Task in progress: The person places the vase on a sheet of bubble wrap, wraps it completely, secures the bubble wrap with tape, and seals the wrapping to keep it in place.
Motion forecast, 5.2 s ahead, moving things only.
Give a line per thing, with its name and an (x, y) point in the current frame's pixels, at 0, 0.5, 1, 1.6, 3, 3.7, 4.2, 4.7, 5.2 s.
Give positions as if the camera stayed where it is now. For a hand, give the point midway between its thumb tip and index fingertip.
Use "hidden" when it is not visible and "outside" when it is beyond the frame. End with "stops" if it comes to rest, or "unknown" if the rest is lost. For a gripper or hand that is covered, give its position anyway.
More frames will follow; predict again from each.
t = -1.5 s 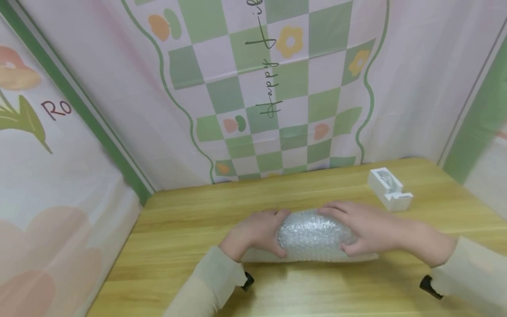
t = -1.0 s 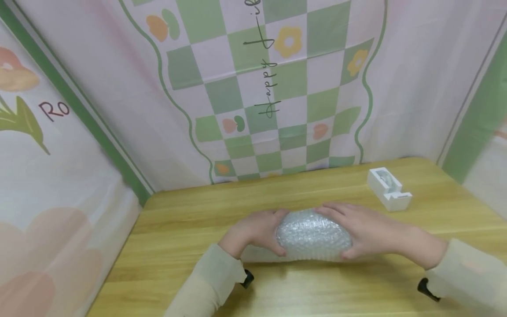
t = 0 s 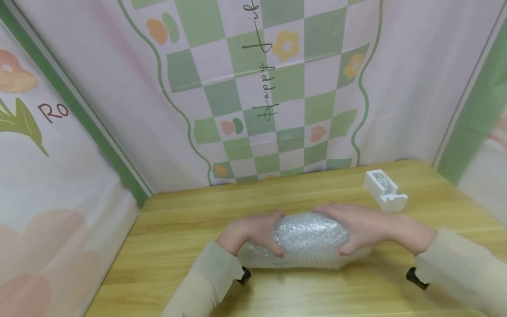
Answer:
bubble-wrapped vase: (309, 240) (309, 238) (307, 235) (310, 234) (308, 236) (306, 229) stops
left hand: (297, 236) (298, 231) (301, 231) (301, 230) (300, 230) (299, 224) (299, 229) stops
right hand: (335, 231) (336, 228) (334, 224) (334, 221) (331, 229) (330, 220) (328, 220) (330, 223) (333, 224)

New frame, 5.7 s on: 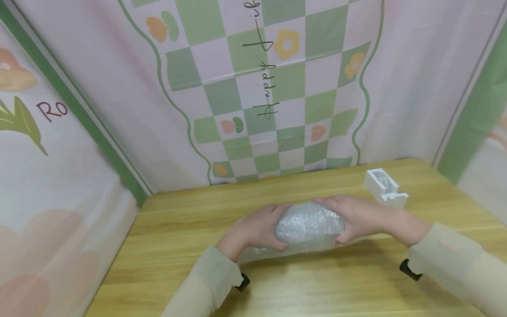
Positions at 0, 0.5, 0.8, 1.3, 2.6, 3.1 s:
left hand: (300, 224) (300, 224) (299, 223) (302, 221) (307, 234) (308, 234)
right hand: (333, 220) (332, 217) (332, 218) (333, 211) (341, 208) (366, 191)

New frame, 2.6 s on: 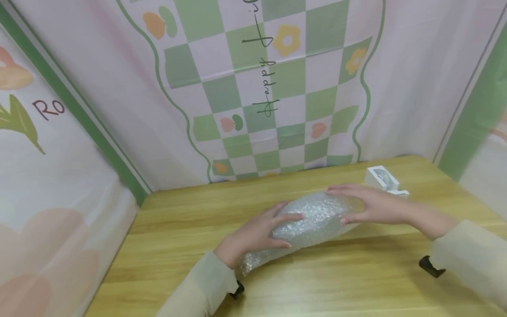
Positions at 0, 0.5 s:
right hand: (342, 206) (366, 188)

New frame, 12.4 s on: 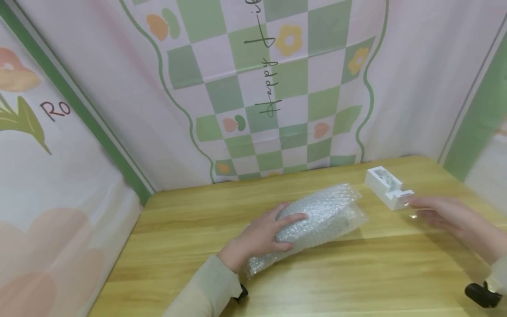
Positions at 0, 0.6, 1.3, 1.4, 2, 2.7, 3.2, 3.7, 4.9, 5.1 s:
strip of clear tape: (410, 210) (392, 199) (347, 215) (339, 215) (319, 227) (315, 225) stops
right hand: (418, 202) (403, 197) (357, 212) (350, 214) (330, 224) (324, 227) stops

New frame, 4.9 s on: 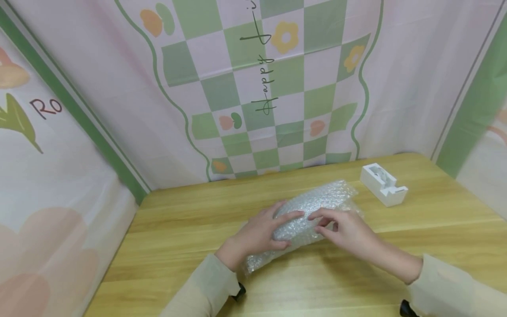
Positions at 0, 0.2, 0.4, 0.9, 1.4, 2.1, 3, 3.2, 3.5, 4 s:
right hand: (322, 225) (321, 223) (320, 223) (320, 222) (318, 219) (321, 210) (340, 223) (342, 226) (341, 232) unknown

